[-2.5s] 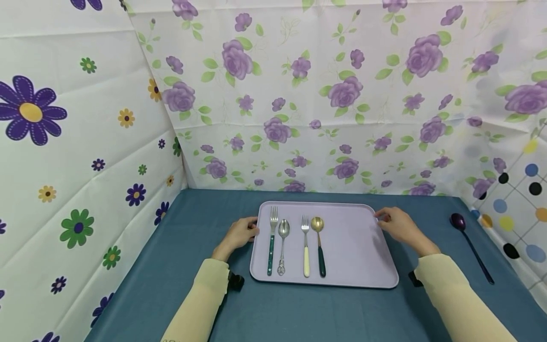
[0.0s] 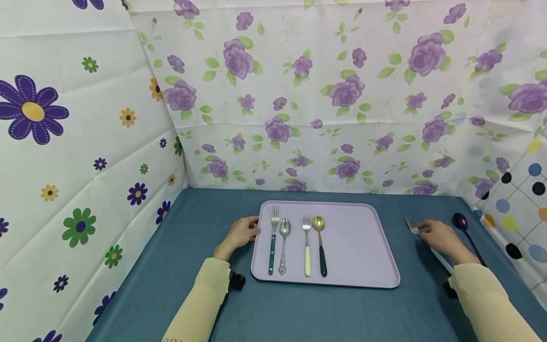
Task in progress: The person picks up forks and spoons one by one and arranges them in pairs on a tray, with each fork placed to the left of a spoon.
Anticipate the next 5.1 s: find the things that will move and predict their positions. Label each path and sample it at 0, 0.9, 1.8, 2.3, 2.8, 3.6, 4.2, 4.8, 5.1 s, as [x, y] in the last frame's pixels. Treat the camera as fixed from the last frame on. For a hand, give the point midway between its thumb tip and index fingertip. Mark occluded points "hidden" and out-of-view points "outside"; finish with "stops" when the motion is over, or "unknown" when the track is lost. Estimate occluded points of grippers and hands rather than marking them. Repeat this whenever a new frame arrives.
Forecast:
fork with light blue handle: [432, 249] [432, 249] [431, 248] [430, 248] [426, 245] [417, 241] [412, 240] [406, 239] [402, 238]
right hand: [414, 229] [415, 236] [420, 239] [418, 239] [415, 235] [407, 233] [402, 232] [396, 232] [392, 232]

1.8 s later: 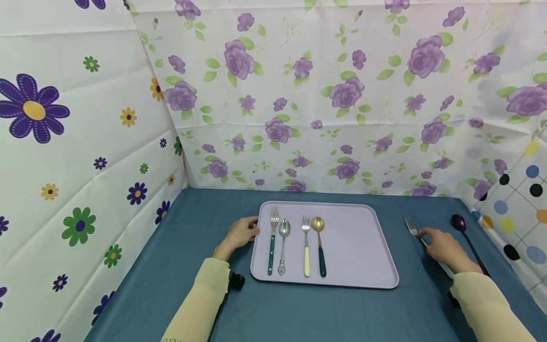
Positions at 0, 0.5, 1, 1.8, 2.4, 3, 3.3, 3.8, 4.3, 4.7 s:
fork with light blue handle: [430, 249] [429, 249] [424, 246] [415, 242] [410, 240] [405, 239] [401, 239] [395, 238] [388, 237] [383, 237]
right hand: [418, 240] [417, 240] [414, 236] [406, 234] [401, 233] [395, 233] [391, 233] [384, 231] [378, 230] [374, 230]

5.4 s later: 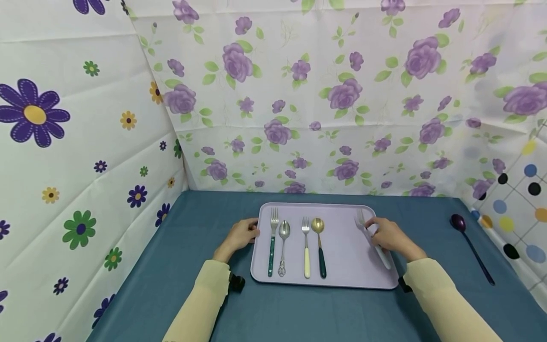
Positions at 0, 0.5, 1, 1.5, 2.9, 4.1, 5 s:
fork with light blue handle: [373, 239] [368, 240] [360, 241] [355, 241] [347, 247] stops
right hand: [364, 233] [359, 233] [350, 233] [347, 234] [340, 239] [339, 241] [350, 229]

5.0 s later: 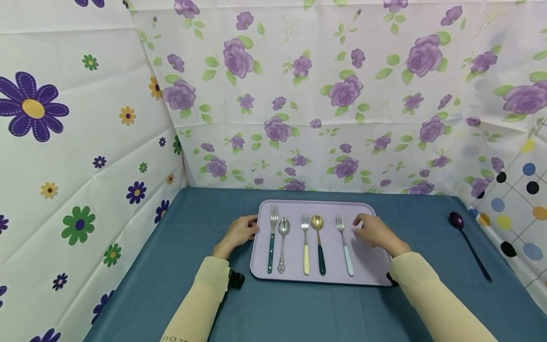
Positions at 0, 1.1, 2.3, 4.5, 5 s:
right hand: [349, 227] [383, 220] unknown

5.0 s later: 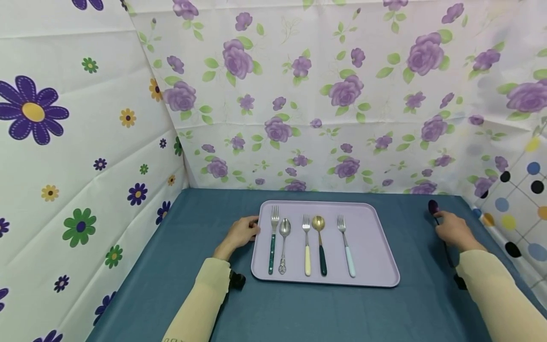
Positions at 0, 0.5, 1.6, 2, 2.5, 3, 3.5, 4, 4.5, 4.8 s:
dark purple spoon: hidden [423, 233] [389, 227] [380, 229] [370, 235] [365, 236] [361, 239] stops

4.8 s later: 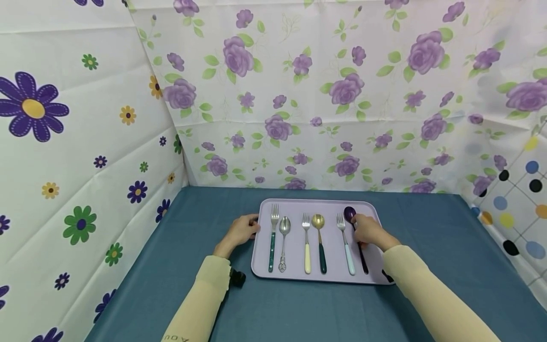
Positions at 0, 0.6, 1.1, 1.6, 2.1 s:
left hand: [258, 218] [257, 219] [261, 212] [288, 199] [304, 175]
right hand: [351, 229] [351, 226] [344, 220] [335, 206] [326, 182]

